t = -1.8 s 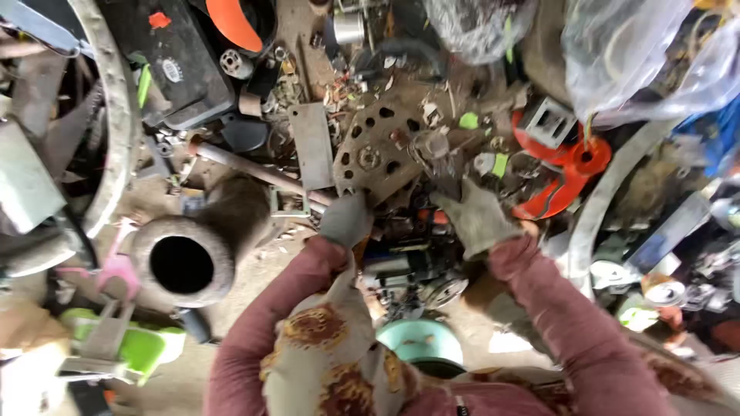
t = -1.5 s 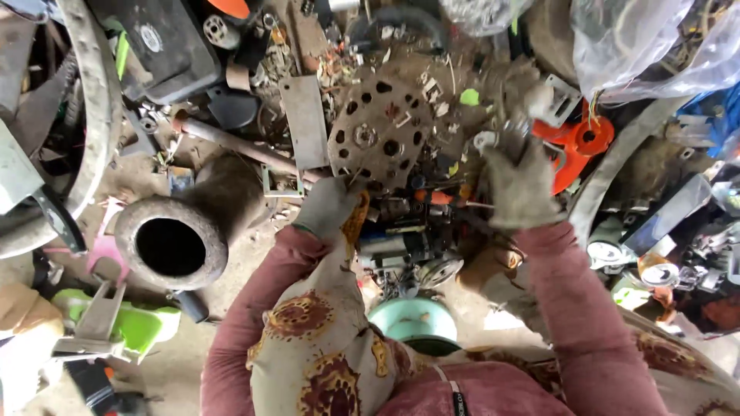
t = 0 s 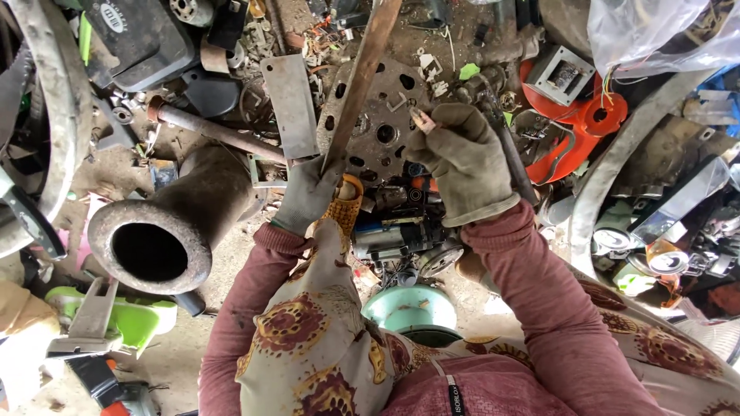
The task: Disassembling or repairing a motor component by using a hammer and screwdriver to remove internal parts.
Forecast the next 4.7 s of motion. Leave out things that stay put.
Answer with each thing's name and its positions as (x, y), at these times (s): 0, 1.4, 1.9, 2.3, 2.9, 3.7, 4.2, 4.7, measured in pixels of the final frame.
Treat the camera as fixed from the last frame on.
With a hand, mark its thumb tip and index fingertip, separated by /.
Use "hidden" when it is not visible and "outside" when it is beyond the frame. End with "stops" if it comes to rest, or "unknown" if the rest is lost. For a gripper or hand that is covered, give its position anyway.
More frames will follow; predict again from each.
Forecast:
metal-handled hammer: (501, 127) (501, 127) (501, 127) (500, 116) (530, 113) (447, 150) (532, 122) (471, 158)
long rusty cleaver blade: (363, 75) (408, 127) (408, 129) (411, 133) (406, 130) (407, 125) (401, 128) (397, 127)
left hand: (338, 165)/(342, 172) (357, 185)/(351, 179) (350, 183)/(339, 180) stops
right hand: (439, 132)/(441, 114) (420, 124)/(425, 114) (419, 127)/(421, 112) (493, 132)/(528, 118) (504, 150)/(511, 145) (442, 183)/(455, 148) (499, 157)/(507, 153) (458, 174)/(478, 146)

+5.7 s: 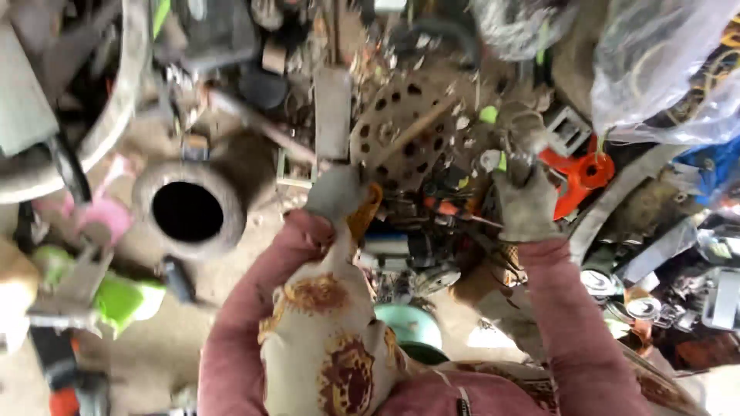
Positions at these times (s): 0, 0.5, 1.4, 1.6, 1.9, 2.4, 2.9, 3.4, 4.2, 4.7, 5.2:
metal-handled hammer: (520, 150) (476, 125) hidden hidden hidden hidden hidden hidden hidden hidden hidden
long rusty cleaver blade: (414, 129) (367, 93) (345, 91) (345, 82) (673, 389) stops
small copper-colored motor part: hidden (412, 129) (439, 180) (451, 197) (524, 212) (682, 280) (597, 271) (566, 274) (577, 335) (571, 332) (557, 323)
left hand: (365, 186)/(353, 185) (348, 166)/(344, 172) (347, 158)/(335, 167) (356, 143)/(346, 122) (443, 208)/(465, 183) outside (642, 412)/(686, 351) (623, 394)/(674, 337) (599, 415)/(635, 393) (563, 366)/(581, 326) (552, 351)/(572, 280)
right hand: (493, 171)/(505, 163) (457, 167)/(485, 147) (470, 168)/(446, 176) (490, 199)/(466, 200) (590, 256)/(559, 239) outside (736, 405)/(677, 327) (707, 364)/(642, 293) outside/(734, 392) outside outside

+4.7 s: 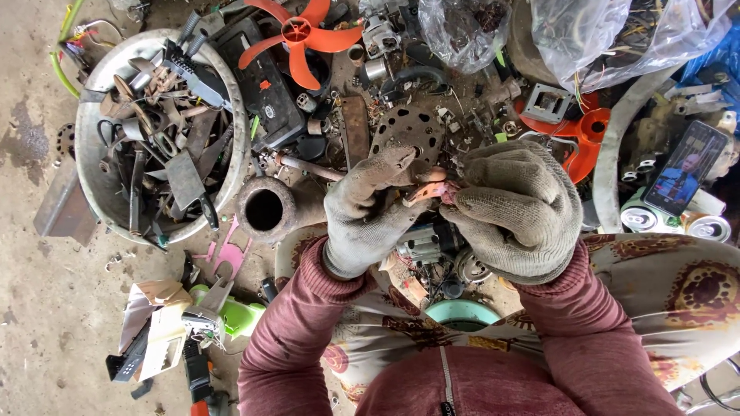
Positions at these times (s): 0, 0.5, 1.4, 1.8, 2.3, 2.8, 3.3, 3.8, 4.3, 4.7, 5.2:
small copper-colored motor part: (430, 192) (427, 193) (426, 190) (431, 184) (435, 175) (435, 196) (440, 214) (440, 219) (435, 212) (435, 195) (439, 178)
left hand: (423, 204)/(408, 171) (420, 202)/(404, 156) (423, 203)/(414, 147) (424, 200)/(411, 155) (424, 200)/(408, 145) (420, 204)/(398, 161) (422, 219)/(400, 179) (421, 226)/(417, 197) (420, 221)/(398, 182) (423, 209)/(403, 159) (428, 209)/(407, 166)
right hand: (435, 212)/(461, 196) (433, 214)/(458, 197) (430, 222)/(457, 197) (429, 206)/(454, 180) (457, 193)/(467, 170) (440, 210)/(456, 206) (452, 239)/(476, 231) (449, 242)/(468, 232) (451, 226)/(465, 208) (433, 224)/(457, 179) (445, 211)/(465, 169)

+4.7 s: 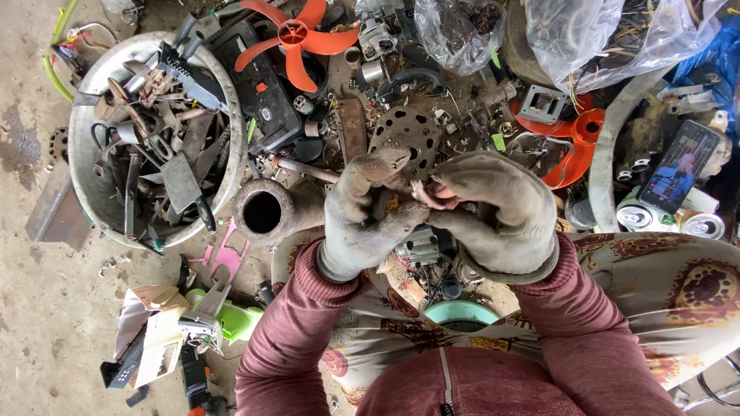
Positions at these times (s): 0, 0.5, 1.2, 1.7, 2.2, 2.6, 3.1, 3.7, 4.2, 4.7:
small copper-colored motor part: (432, 196) (437, 180) (445, 190) (421, 214) (417, 209) (421, 213) (421, 207) stops
left hand: (421, 210)/(402, 160) (427, 210)/(406, 168) (429, 196)/(427, 161) (358, 217)/(357, 200) (369, 256)/(372, 249) (361, 254)/(364, 252) (346, 247)/(345, 244) (369, 261)/(374, 259) stops
right hand: (431, 225)/(456, 180) (443, 212)/(464, 171) (460, 194)/(466, 171) (425, 213)/(422, 205) (417, 205)/(415, 198) (419, 211)/(419, 199) (464, 204)/(468, 200) (466, 253)/(455, 245) (479, 222)/(474, 209) (468, 223)/(471, 211)

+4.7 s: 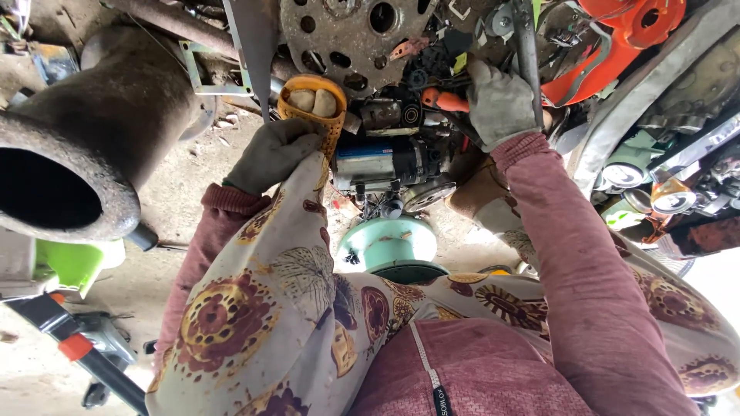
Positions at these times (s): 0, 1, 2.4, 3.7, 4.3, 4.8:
right hand: (469, 83)/(480, 63) (473, 93)/(471, 73) (514, 69)/(514, 54) (478, 74)/(486, 59) (477, 74)/(477, 59) (469, 87)/(486, 70)

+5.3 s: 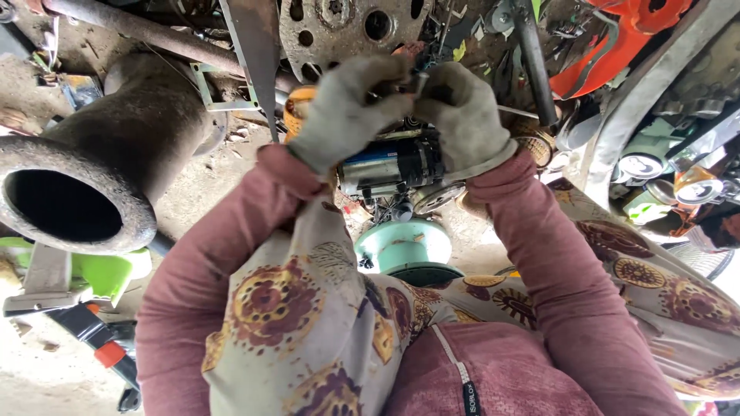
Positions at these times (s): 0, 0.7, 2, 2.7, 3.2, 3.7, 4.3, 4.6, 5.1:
metal-handled hammer: (531, 52) (542, 32) (600, 35) (615, 51) (615, 51) (615, 51) (611, 35) (594, 40) (563, 54)
small copper-colored motor part: (408, 50) (408, 50) (432, 37) (430, 38) (428, 42) (431, 40) (426, 41) (432, 39) (432, 39)
orange-handled screwdriver: (454, 93) (454, 93) (454, 93) (454, 93) (495, 34) (521, 22) stops
small steel nail: (420, 84) (390, 66) (410, 42) (409, 51) (408, 52) (409, 51) (399, 37) (408, 45) (409, 45)
left hand: (402, 98)/(401, 63) (385, 60)/(390, 36) (410, 48)/outside (407, 52)/(420, 1) (409, 51)/(421, 2) (410, 53)/(423, 2) (404, 36)/outside (411, 47)/outside (409, 49)/outside
right hand: (416, 107)/(418, 86) (525, 42)/(521, 30) (540, 39)/(539, 31) (495, 80)/(504, 64) (488, 66)/(511, 26) (447, 114)/(454, 85) (554, 27)/(555, 24) (555, 27)/(557, 21) (492, 55)/(495, 31)

